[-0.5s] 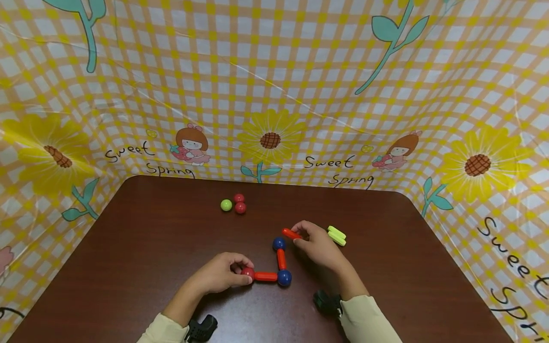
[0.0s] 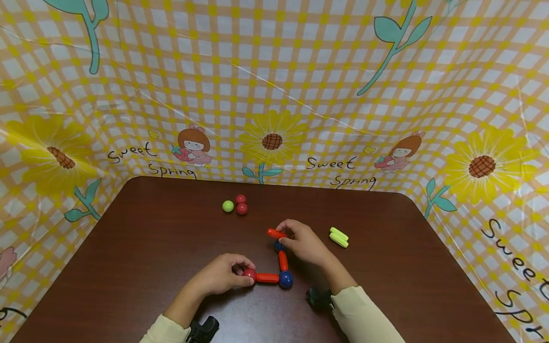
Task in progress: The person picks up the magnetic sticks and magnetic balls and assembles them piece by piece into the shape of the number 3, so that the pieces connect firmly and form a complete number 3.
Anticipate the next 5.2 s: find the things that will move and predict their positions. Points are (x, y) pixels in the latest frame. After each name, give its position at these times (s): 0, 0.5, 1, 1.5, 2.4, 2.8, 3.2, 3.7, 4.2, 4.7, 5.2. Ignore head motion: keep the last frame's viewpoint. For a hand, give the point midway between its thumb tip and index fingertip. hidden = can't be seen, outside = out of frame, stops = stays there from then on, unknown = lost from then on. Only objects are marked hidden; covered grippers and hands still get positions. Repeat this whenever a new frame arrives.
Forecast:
left hand: (270, 275) (269, 275) (269, 274) (270, 275) (270, 275) (264, 261) (254, 228) (257, 213) (260, 207) (262, 209) (266, 210)

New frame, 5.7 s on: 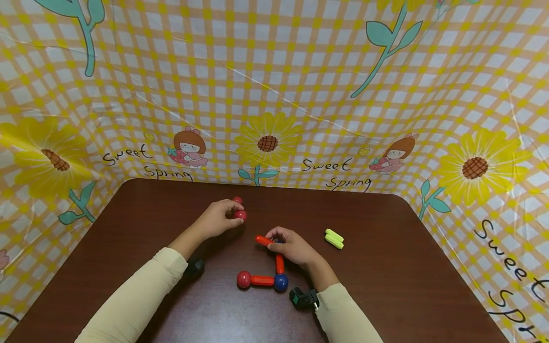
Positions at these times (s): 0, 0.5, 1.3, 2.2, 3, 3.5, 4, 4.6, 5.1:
red magnetic ball: (241, 215) (245, 230) (250, 235) (246, 242) stops
left hand: (259, 215) (262, 227) (267, 234) (262, 241) stops
right hand: (282, 242) (281, 242) (282, 241) (283, 241) (284, 239) (310, 231) (339, 235) (346, 240) (345, 244)

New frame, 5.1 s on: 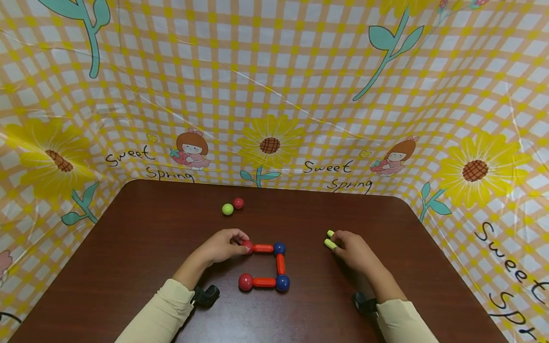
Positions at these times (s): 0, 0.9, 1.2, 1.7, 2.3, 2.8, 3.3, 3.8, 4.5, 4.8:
yellow-green magnetic stick: (332, 246) (321, 240) (313, 236) (297, 231) (286, 229) (281, 231) stops
right hand: (346, 245) (333, 239) (327, 235) (312, 230) (301, 228) (296, 228) (295, 230) (294, 232) stops

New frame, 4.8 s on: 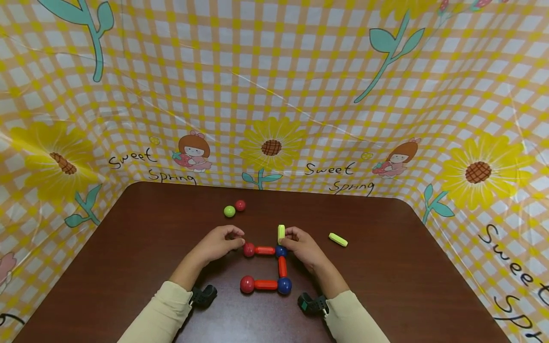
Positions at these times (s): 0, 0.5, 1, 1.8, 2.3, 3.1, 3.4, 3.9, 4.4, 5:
yellow-green magnetic ball: (229, 212) (229, 212) (229, 211) (232, 212) (255, 213) (276, 220) stops
left hand: (259, 238) (251, 221) (248, 207) (251, 210) (274, 211) (294, 216) (297, 214) (298, 214) (283, 222) (270, 242)

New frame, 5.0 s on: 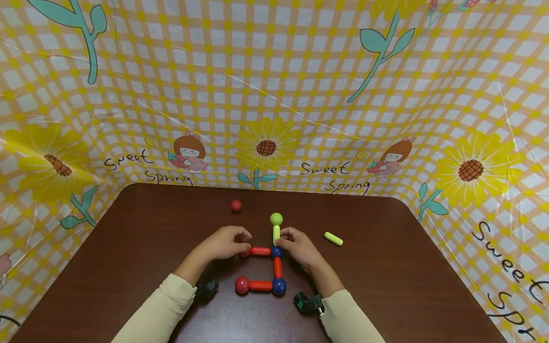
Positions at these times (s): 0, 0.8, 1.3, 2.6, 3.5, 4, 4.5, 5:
left hand: (266, 242) (264, 247) (264, 247) (264, 247) (266, 249) (268, 256) stops

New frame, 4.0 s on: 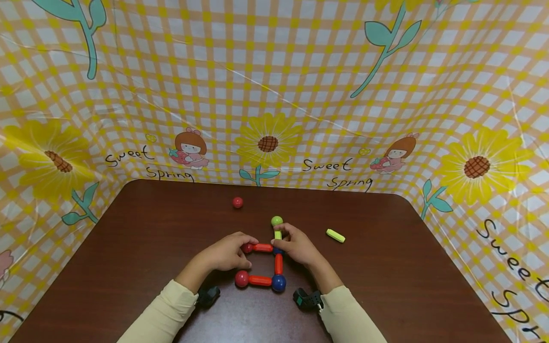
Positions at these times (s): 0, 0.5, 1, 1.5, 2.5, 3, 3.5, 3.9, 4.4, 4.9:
yellow-green magnetic stick: (335, 235) (335, 235) (335, 235) (335, 235) (334, 235) (325, 232) (303, 228) (288, 218) (277, 210) (272, 213)
left hand: (270, 254) (270, 254) (271, 252) (267, 242) stops
right hand: (287, 234) (287, 234) (297, 230) (330, 222) (347, 234) (338, 229) (316, 225) (300, 217) (290, 209) (287, 210)

